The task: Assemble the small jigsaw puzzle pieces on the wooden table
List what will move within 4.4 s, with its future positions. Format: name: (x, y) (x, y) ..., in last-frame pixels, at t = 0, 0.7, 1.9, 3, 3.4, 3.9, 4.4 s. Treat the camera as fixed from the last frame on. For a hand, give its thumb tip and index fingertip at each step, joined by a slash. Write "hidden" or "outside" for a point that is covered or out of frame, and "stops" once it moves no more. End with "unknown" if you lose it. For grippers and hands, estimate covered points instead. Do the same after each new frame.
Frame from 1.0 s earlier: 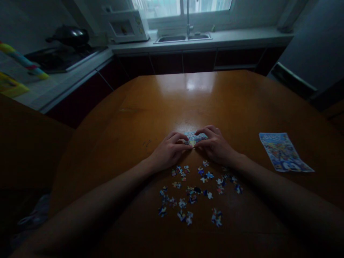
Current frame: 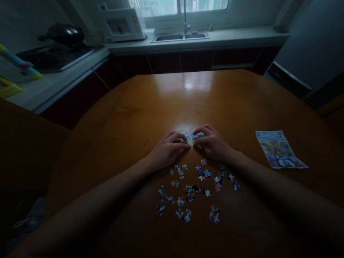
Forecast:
small pale multicolored jigsaw piece: (222, 167) (222, 167) (222, 167) (225, 151) (202, 142) (192, 147) (190, 150)
left hand: (180, 147)/(192, 148) (178, 145)/(181, 152) (177, 146)/(189, 146) (182, 146)/(189, 148) (182, 147)/(188, 148) (189, 152)/(191, 145) (189, 154)/(189, 148)
right hand: (200, 143)/(194, 148) (208, 134)/(199, 135) (207, 133)/(200, 133) (223, 153)/(216, 149) (203, 137)/(204, 138) (194, 149)/(195, 147) (194, 153)/(194, 150)

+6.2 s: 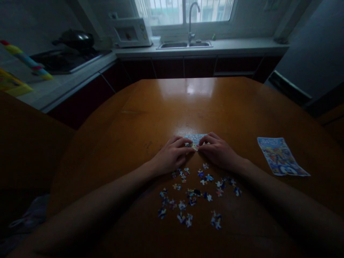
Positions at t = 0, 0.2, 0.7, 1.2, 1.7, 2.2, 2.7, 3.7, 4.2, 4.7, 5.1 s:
left hand: (184, 155)/(196, 152) (185, 155)/(196, 152) (188, 155)/(197, 151) (190, 158)/(198, 152) (189, 157)/(198, 153) (186, 150)/(193, 147) (184, 149)/(191, 147) stops
right hand: (201, 150)/(197, 154) (203, 148)/(198, 150) (209, 142)/(202, 146) (202, 147)/(198, 150) (206, 145)/(201, 148) (210, 142)/(204, 146) stops

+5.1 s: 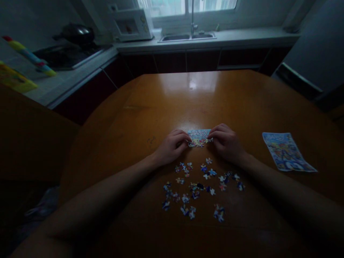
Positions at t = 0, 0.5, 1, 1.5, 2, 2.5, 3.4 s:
small pink and blue jigsaw piece: (209, 161) (209, 161) (208, 162) (211, 159) (211, 152) (202, 149) (197, 152)
left hand: (187, 142)/(192, 143) (187, 142)/(192, 144) (187, 142)/(191, 144) (187, 143)/(191, 145) (187, 142)/(191, 144) (194, 152)/(195, 146) (196, 155)/(194, 151)
right hand: (214, 138)/(208, 142) (214, 138)/(208, 142) (209, 161)/(203, 165) (213, 157)/(217, 159) (217, 158)/(218, 161) (202, 151)/(204, 150) (200, 156)/(200, 152)

